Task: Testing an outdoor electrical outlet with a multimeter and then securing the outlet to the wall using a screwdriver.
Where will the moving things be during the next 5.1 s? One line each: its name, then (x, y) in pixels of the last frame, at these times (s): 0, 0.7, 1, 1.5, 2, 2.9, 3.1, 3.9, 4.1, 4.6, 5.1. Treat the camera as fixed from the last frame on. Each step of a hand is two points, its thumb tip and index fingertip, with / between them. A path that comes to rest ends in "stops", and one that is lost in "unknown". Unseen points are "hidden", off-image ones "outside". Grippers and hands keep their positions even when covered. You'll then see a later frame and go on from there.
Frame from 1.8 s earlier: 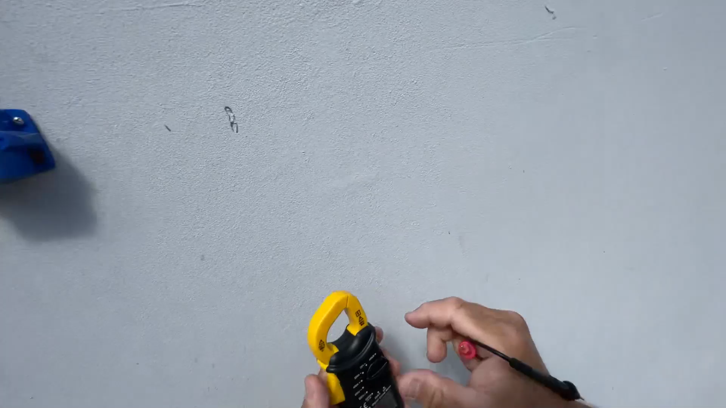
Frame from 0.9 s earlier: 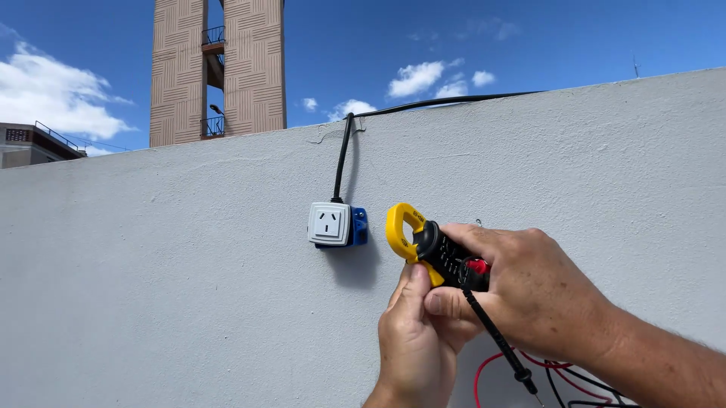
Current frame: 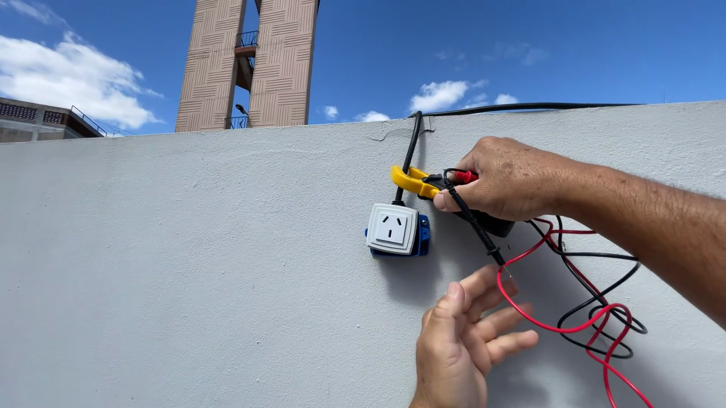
yellow and black clamp multimeter: (445, 193) (459, 210) (453, 205) stops
red test probe with lead: (466, 177) (475, 188) (558, 186) (636, 354) outside (525, 363) (499, 237) (438, 202) (441, 194) (450, 200) (466, 172)
black test probe with lead: (479, 230) (478, 254) (543, 271) outside outside (464, 368) (375, 317) (385, 287) (384, 284) (381, 277) (390, 283)
white outlet faceplate: (391, 229) (391, 229) (391, 229) (391, 229) (391, 229) (391, 229) (391, 229) (419, 222) (421, 218) (412, 223) (412, 211)
left hand: (452, 284)/(495, 269) (471, 335)/(491, 345) (460, 353)/(474, 363) (618, 389)/(583, 300) outside/(455, 395) (460, 395)/(466, 403) (378, 345)/(397, 349) (386, 309)/(399, 314) (385, 308)/(394, 314) (381, 300)/(395, 305) (386, 303)/(401, 308)
right hand: (438, 203)/(476, 212) (441, 231)/(463, 194) (570, 207)/(566, 218) outside outside/(723, 223) (468, 377)/(448, 337) (473, 276)/(463, 190) (456, 249)/(451, 193) (461, 244)/(459, 199) (458, 244)/(453, 205) (463, 226)/(440, 193)

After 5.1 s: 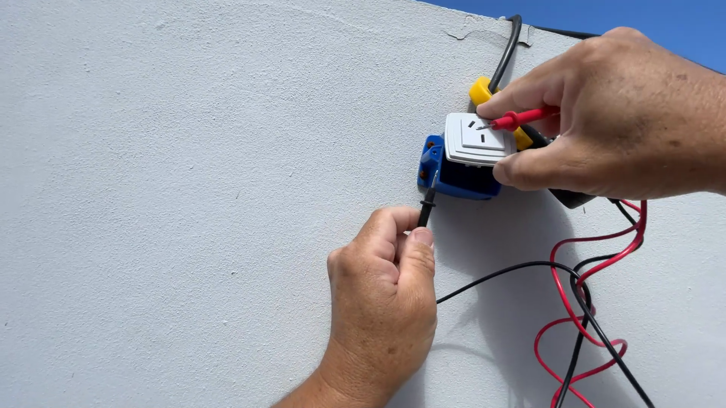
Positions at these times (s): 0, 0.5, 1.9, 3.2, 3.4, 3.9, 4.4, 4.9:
red test probe with lead: (524, 118) (532, 97) (518, 112) (502, 222) (481, 205) (457, 196) (457, 190) (421, 199)
black test probe with lead: (425, 211) (431, 178) (432, 170) (378, 255) (364, 252) (356, 254) (352, 255) (338, 257)
white outlet faceplate: (479, 138) (474, 132) (466, 138) (405, 148) (392, 146) (384, 147) (377, 152) (355, 169)
left hand: (419, 229)/(430, 238) (429, 193)/(418, 205) (431, 180)/(416, 198) (385, 174)/(377, 202) (371, 173)/(363, 201) (364, 174)/(357, 204) (359, 178)/(347, 209) (340, 195)/(329, 216)
right hand: (506, 171)/(483, 137) (500, 164)/(483, 112) (494, 168)/(470, 125) (530, 249)/(547, 274) (500, 232)/(511, 256) (476, 238)/(483, 262) (471, 235)/(476, 259) (435, 234)/(425, 236)

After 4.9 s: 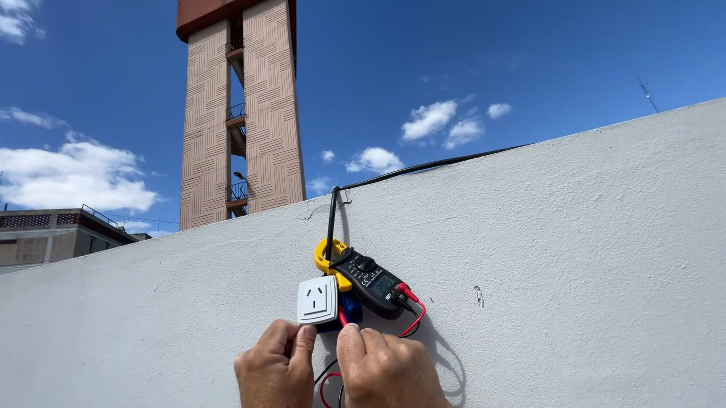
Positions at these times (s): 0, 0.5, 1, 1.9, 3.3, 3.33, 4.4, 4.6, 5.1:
red test probe with lead: (343, 318) (344, 321) (347, 326) (347, 326) (350, 324) (350, 325) (349, 328) (346, 320) (364, 403)
black test probe with lead: (322, 374) (326, 374) (329, 378) (329, 378) (335, 378) (335, 379) (330, 391) (322, 407) (296, 394)
left hand: (310, 326)/(307, 345) (312, 328)/(309, 344) (315, 333)/(309, 348) (317, 333)/(310, 350) (321, 330)/(313, 349) (320, 330)/(313, 349) (315, 332)/(311, 349) (313, 331)/(320, 340) (301, 405)/outside
right hand: (360, 340)/(356, 344) (359, 332)/(357, 335) (369, 340)/(363, 362) (367, 355)/(360, 350) (376, 357)/(365, 360) (377, 357)/(365, 360) (379, 377)/(363, 338) (361, 366)/(354, 329) outside

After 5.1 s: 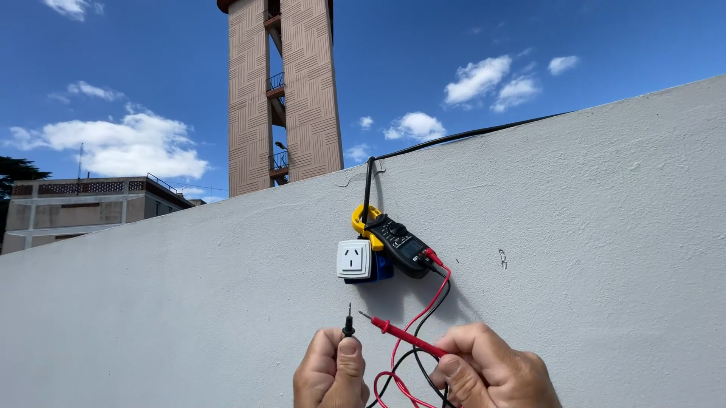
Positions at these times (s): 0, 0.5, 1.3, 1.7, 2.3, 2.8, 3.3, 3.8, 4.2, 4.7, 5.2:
yellow and black clamp multimeter: (392, 238) (401, 233) (437, 221) outside hidden hidden hidden hidden hidden hidden hidden
red test probe with lead: (404, 337) (357, 376) (339, 359) outside hidden hidden hidden hidden hidden hidden hidden
black test probe with lead: (348, 328) (362, 365) (347, 342) outside hidden hidden hidden hidden hidden hidden hidden
left hand: (353, 336)/(358, 355) (389, 362)/(396, 376) (363, 338)/(379, 355) outside unknown
right hand: (446, 355)/(435, 355) (388, 242)/(413, 212) (422, 235)/(445, 225) outside unknown

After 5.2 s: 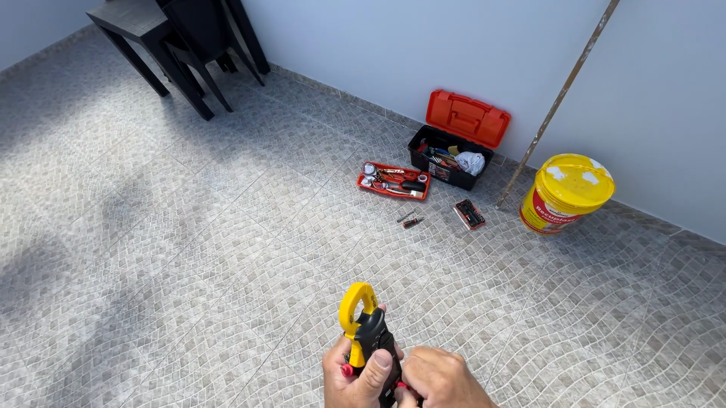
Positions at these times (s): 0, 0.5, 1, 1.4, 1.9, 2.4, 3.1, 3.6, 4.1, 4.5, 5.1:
yellow and black clamp multimeter: (373, 342) (361, 335) (348, 334) (334, 335) (327, 335) (315, 313) (413, 193) (447, 163) (421, 141) (399, 148) (377, 198)
red test probe with lead: (347, 369) (321, 342) (319, 337) (307, 332) (301, 332) (289, 304) (392, 204) (396, 184) (404, 152) (382, 148) (418, 169)
black test probe with lead: hidden (408, 361) outside outside (308, 326) (354, 258) (393, 199) (399, 182) (407, 151) (384, 146) (432, 176)
left hand: (386, 351)/(383, 313) (322, 339)/(381, 295) (287, 326)/(384, 313) (276, 318)/(364, 341) (266, 314)/(361, 350) (262, 284)/(342, 327) (410, 189)/(420, 201) (418, 177)/(419, 181) (424, 147)/(420, 151) (395, 142)/(404, 147) (371, 192)/(381, 198)
right hand: (408, 383)/(422, 390) (417, 369)/(439, 377) (358, 336)/(358, 338) (345, 340)/(350, 344) (353, 341)/(342, 354) (328, 308)/(324, 322) (405, 209)/(417, 186) (439, 173)/(444, 163) (420, 139)/(420, 134) (457, 157)/(455, 163) (418, 146)/(409, 158)

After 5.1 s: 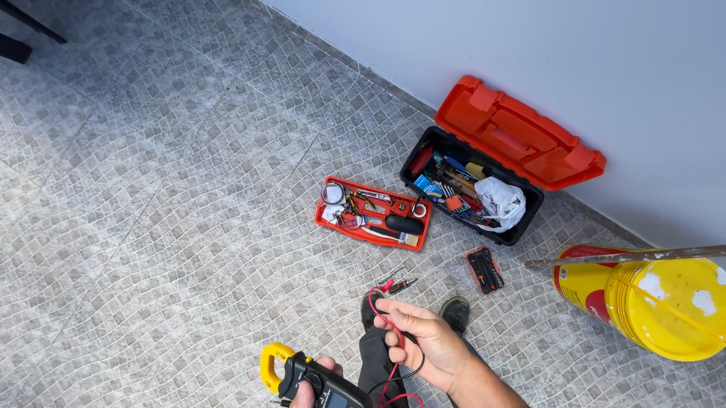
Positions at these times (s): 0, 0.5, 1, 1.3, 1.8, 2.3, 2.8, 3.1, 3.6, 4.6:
yellow and black clamp multimeter: (318, 385) outside outside outside outside outside outside outside outside outside
red test probe with lead: (391, 325) outside outside outside outside outside outside outside outside outside
black test probe with lead: (416, 360) outside outside outside outside outside outside outside outside outside
left hand: (305, 383)/(327, 363) (309, 404)/(326, 376) outside outside outside outside outside outside outside outside
right hand: (393, 311)/(376, 306) outside outside outside outside outside outside outside outside outside

